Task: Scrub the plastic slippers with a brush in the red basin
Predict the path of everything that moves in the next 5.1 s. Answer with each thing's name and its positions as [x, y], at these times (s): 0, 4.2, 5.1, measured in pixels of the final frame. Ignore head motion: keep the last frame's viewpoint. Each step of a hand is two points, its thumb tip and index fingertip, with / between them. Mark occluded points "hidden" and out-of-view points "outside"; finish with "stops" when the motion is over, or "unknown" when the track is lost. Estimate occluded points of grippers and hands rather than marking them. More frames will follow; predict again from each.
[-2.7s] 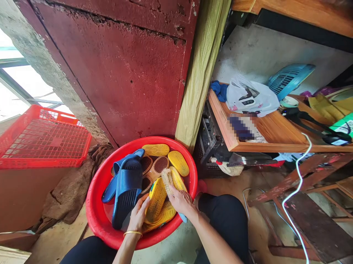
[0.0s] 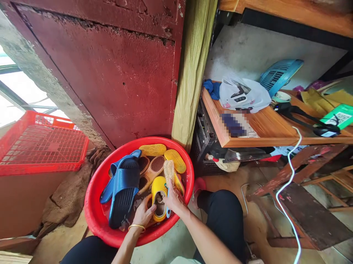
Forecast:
scrub brush with light blue handle: [170, 180] [174, 212] [186, 161]
small yellow slipper with green decoration: [159, 198] [148, 190] [155, 158]
left hand: [157, 204]/[156, 196] [150, 190]/[141, 182] [159, 156]/[155, 153]
right hand: [167, 198]/[169, 179] [184, 221]/[175, 220] [187, 166]/[185, 158]

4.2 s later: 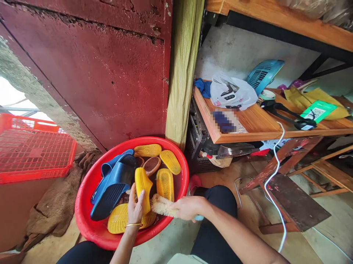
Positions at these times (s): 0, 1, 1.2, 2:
scrub brush with light blue handle: [170, 209] [181, 159] [179, 160] [173, 166]
small yellow slipper with green decoration: [143, 190] [150, 157] [156, 157] [158, 161]
left hand: [145, 190]/[136, 183] [153, 156]/[149, 153] [153, 154]/[147, 150] unknown
right hand: [181, 217]/[171, 217] [182, 164]/[180, 156] [181, 165]/[179, 157] [176, 172]/[174, 163]

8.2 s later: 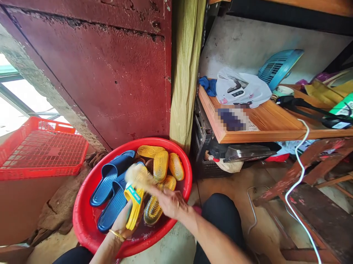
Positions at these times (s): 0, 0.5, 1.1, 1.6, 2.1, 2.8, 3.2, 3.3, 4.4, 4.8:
scrub brush with light blue handle: [148, 184] [151, 184] [159, 175] [163, 175] [166, 173] [172, 170] [175, 168] [176, 168] [157, 177] [162, 169]
yellow slipper with teal insole: [134, 205] [136, 205] [144, 200] [151, 200] [154, 194] [151, 156] stops
yellow slipper with blue insole and white rim: [156, 205] [156, 205] [156, 205] [156, 205] [156, 205] [179, 192] [173, 195] [176, 195] [122, 204] [128, 205]
left hand: [139, 200]/[141, 199] [140, 198]/[143, 197] [145, 198]/[147, 197] [147, 209]/[143, 203] [145, 203]/[145, 193] [163, 205]/[161, 187] [156, 203]/[158, 190] [155, 199]/[156, 189] [137, 193]/[140, 193] [140, 197]/[144, 194]
right hand: [161, 201]/[151, 188] [164, 203]/[151, 193] [169, 195]/[162, 180] [171, 191]/[166, 177] [173, 187]/[170, 174] unknown

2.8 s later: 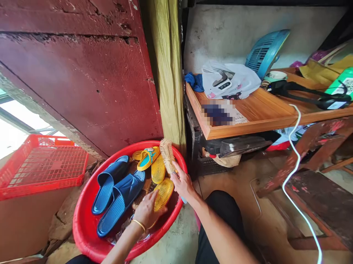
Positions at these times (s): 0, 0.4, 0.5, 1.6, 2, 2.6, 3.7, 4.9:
scrub brush with light blue handle: [165, 171] [168, 169] [169, 169] [151, 180] [155, 171] hidden [152, 217] [166, 187]
yellow slipper with blue insole and white rim: [162, 195] [155, 197] [149, 197] [120, 203] [126, 205] [117, 190] [137, 193] hidden
left hand: [160, 206]/[158, 189] [153, 205]/[155, 192] [149, 202]/[151, 191] [131, 197]/[135, 196] [134, 201]/[139, 197] [125, 195]/[121, 189] [135, 197]/[134, 191] unknown

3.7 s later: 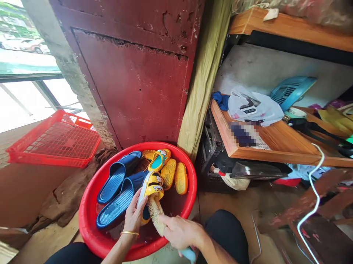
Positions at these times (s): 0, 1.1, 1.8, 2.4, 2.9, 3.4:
scrub brush with light blue handle: [161, 221] [177, 193] [176, 188] [186, 180] [164, 201] [168, 198]
yellow slipper with blue insole and white rim: [151, 191] hidden [153, 182] [166, 164] [171, 167] [171, 167]
large blue slipper: [120, 202] [120, 202] [120, 202] [120, 202] [120, 202] [129, 198]
right hand: [166, 233]/[157, 229] [180, 200]/[178, 187] [180, 199]/[178, 185] [188, 186]/[187, 174] [171, 214]/[163, 200] [175, 207]/[167, 201]

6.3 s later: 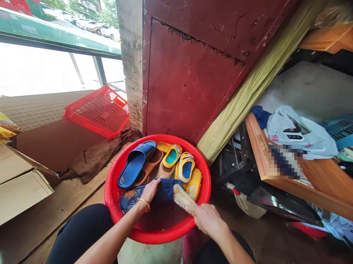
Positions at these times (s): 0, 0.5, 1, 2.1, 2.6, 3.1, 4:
scrub brush with light blue handle: [186, 202] [180, 197] [188, 188] [181, 200] [193, 198] [190, 201] [186, 200]
large blue slipper: hidden [146, 191] [141, 192] [147, 198] [146, 197] [149, 198] [145, 197]
right hand: [195, 216]/[188, 215] [181, 203]/[172, 197] [195, 192]/[191, 186] [181, 201]/[177, 201] [203, 199]/[201, 201] [198, 200]/[195, 201] [196, 205]/[195, 206]

